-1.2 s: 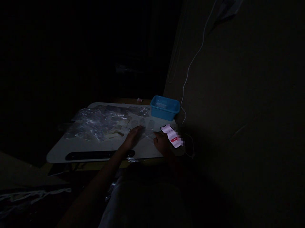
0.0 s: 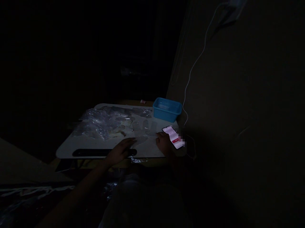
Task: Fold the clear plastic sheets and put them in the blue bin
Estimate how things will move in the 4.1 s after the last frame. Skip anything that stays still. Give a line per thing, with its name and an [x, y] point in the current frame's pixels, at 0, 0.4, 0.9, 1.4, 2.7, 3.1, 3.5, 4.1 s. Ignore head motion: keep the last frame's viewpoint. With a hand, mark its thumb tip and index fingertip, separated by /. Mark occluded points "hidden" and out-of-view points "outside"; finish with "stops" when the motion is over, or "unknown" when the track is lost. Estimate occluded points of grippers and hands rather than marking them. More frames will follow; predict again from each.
clear plastic sheet: [147, 136] [147, 141] [146, 143] [145, 140] [146, 136] [146, 137] [147, 137] [148, 139]
left hand: [131, 150]/[138, 141] [132, 158]/[138, 151] [130, 156]/[135, 152] [131, 153]/[135, 148] [134, 139]/[130, 134] [140, 143]/[136, 136] [138, 143]/[137, 137] [140, 143]/[139, 136]
right hand: [158, 138]/[155, 134] [166, 154]/[160, 144] [161, 152]/[159, 143] [157, 146]/[152, 144] [159, 143]/[157, 142] [159, 142]/[157, 138] [159, 142]/[157, 140] [158, 143]/[160, 134]

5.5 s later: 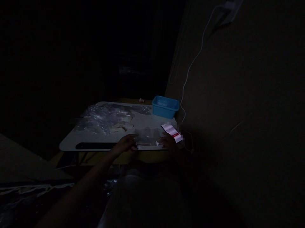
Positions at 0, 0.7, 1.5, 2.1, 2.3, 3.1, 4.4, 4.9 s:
clear plastic sheet: [148, 136] [148, 130] [148, 130] [148, 130] [148, 130] [150, 132] [148, 132] [148, 133]
left hand: [137, 140]/[138, 135] [138, 131]/[138, 127] [137, 135]/[138, 138] [138, 134]/[139, 136] [140, 134]/[139, 137] [141, 135]/[143, 133] [142, 138]/[142, 131] [142, 139]/[141, 132]
right hand: [160, 140]/[161, 134] [159, 134]/[160, 129] [162, 135]/[161, 131] [159, 132]/[161, 131] [159, 133]/[160, 131] [162, 136]/[162, 132] [155, 137]/[153, 130] [156, 137]/[154, 130]

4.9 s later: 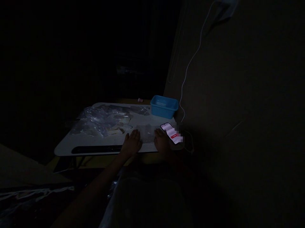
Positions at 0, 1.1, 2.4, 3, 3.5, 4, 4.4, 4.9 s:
left hand: [141, 140]/[140, 133] [148, 138]/[150, 131] [136, 135]/[136, 129] [137, 135]/[136, 129] [136, 133]/[136, 127] [147, 135]/[147, 130] [141, 134]/[138, 128] [141, 134]/[139, 127]
right hand: [155, 138]/[153, 131] [153, 138]/[154, 131] [141, 136]/[142, 128] [149, 134]/[152, 127] [149, 133]/[153, 127] [149, 133]/[153, 127] [149, 133]/[153, 127] [149, 131]/[150, 125]

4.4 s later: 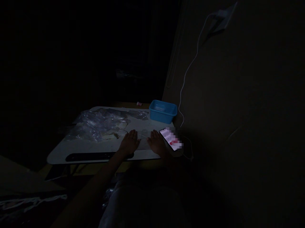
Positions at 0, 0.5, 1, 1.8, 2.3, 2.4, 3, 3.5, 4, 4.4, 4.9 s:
left hand: [139, 140]/[136, 133] [139, 140]/[137, 133] [139, 140]/[137, 133] [139, 138]/[141, 134] [146, 141]/[148, 136] [146, 141]/[145, 135] [140, 139]/[137, 132] [139, 139]/[136, 132] [140, 139]/[136, 132] [140, 138]/[136, 132] [137, 136]/[138, 131]
right hand: [148, 139]/[151, 132] [148, 137]/[149, 131] [146, 140]/[147, 133] [148, 139]/[150, 133] [148, 139]/[150, 133] [148, 140]/[149, 133] [149, 139]/[149, 133] [141, 141]/[140, 135] [148, 139]/[150, 132] stops

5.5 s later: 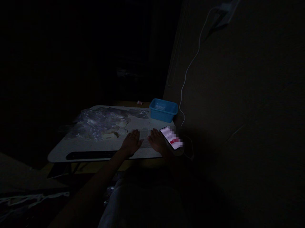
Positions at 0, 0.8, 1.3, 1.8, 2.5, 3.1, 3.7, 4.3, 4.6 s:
clear plastic sheet: [143, 139] [142, 139] [144, 138] [143, 138] [144, 138] [144, 137] [143, 136] [143, 135] [148, 133]
left hand: [142, 140]/[139, 133] [139, 139]/[138, 132] [139, 139]/[137, 132] [139, 139]/[136, 132] [139, 138]/[137, 130] [142, 144]/[142, 136] [144, 147]/[149, 144] [147, 142]/[146, 142] [144, 134]/[147, 134]
right hand: [148, 138]/[150, 132] [142, 140]/[140, 133] [149, 138]/[151, 131] [149, 138]/[151, 131] [149, 138]/[151, 131] [151, 135]/[152, 128] [153, 134]/[154, 127] [154, 133]/[154, 127] [159, 132]/[157, 127]

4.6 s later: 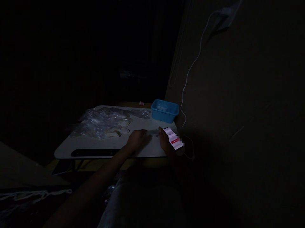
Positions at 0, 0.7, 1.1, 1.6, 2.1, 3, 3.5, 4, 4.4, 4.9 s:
clear plastic sheet: [149, 133] [146, 138] stops
right hand: [160, 132]/[158, 127] [160, 131]/[158, 126] [155, 135]/[155, 129] [145, 139]/[147, 133] [152, 136]/[152, 131] [152, 137]/[151, 138] stops

